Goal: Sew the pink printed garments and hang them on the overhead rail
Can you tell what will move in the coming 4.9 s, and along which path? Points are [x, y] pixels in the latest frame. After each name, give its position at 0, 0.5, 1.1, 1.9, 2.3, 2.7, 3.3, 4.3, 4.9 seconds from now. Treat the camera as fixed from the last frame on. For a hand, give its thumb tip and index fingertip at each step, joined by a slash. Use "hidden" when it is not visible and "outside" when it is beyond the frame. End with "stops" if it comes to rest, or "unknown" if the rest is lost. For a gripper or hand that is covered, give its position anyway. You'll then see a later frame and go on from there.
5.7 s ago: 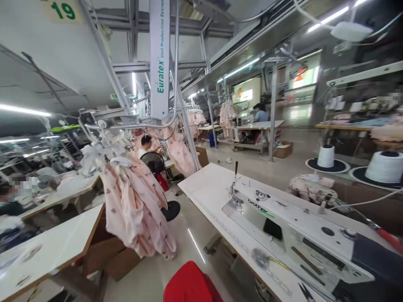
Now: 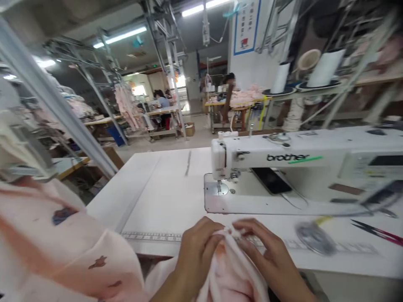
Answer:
pink bear-print fleece garment: [225, 277] [225, 291] [218, 282] [217, 243] [219, 245] [219, 248] [221, 241] [218, 253] [220, 247]
left hand: [221, 233]/[230, 235] [219, 247]/[228, 239] [216, 238]/[223, 220] [218, 195]/[223, 194] [216, 188]/[219, 190] [218, 186]/[219, 188] [217, 185]/[217, 187] [216, 184]/[216, 184] [215, 183]/[217, 182]
right hand: [237, 238]/[229, 228] [231, 241]/[234, 245] [226, 233]/[228, 241] [229, 196]/[230, 201] [226, 190]/[226, 193] [228, 187]/[229, 190] [229, 187]/[230, 190] [228, 184]/[231, 189] [227, 184]/[230, 189]

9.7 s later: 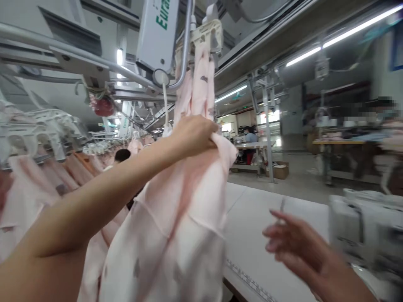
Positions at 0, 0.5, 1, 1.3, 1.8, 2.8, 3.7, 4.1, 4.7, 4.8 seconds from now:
pink bear-print fleece garment: [176, 222] [238, 235] [245, 228] [279, 257] [334, 286] outside outside outside outside outside
left hand: [211, 145]/[206, 146] [265, 179]/[263, 177] [251, 160]/[259, 171] [272, 177]/[294, 194] [307, 195]/[304, 194] outside outside/[319, 279] [325, 295]/[325, 273] [350, 276]/[354, 285] [346, 274]/[350, 283]
right hand: [278, 252]/[272, 219] [267, 199]/[266, 192] [351, 231]/[332, 195] [311, 185]/[298, 184] [325, 179]/[333, 172] outside outside outside [371, 291]/[373, 298] [370, 291]/[372, 295]

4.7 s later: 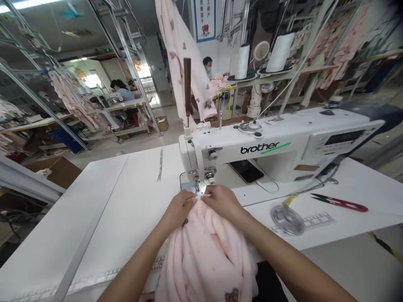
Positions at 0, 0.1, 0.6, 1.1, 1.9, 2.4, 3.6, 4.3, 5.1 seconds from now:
pink bear-print fleece garment: [207, 254] [206, 253] [213, 263] [211, 260] [210, 255] [209, 264] [206, 253] [206, 248] [210, 248]
left hand: [197, 196]/[199, 198] [196, 195]/[198, 197] [195, 188]/[196, 193] [194, 186]/[194, 189] [191, 186]/[195, 189] [191, 186]/[195, 185] [191, 182]/[194, 182] [191, 183]/[193, 184] [191, 184]/[192, 185]
right hand: [205, 195]/[206, 198] [205, 193]/[205, 195] [204, 188]/[206, 191] [206, 187]/[209, 190] [207, 184]/[207, 190] [206, 182]/[208, 187] [207, 181]/[207, 185] [205, 180]/[206, 186] [212, 180]/[209, 182]

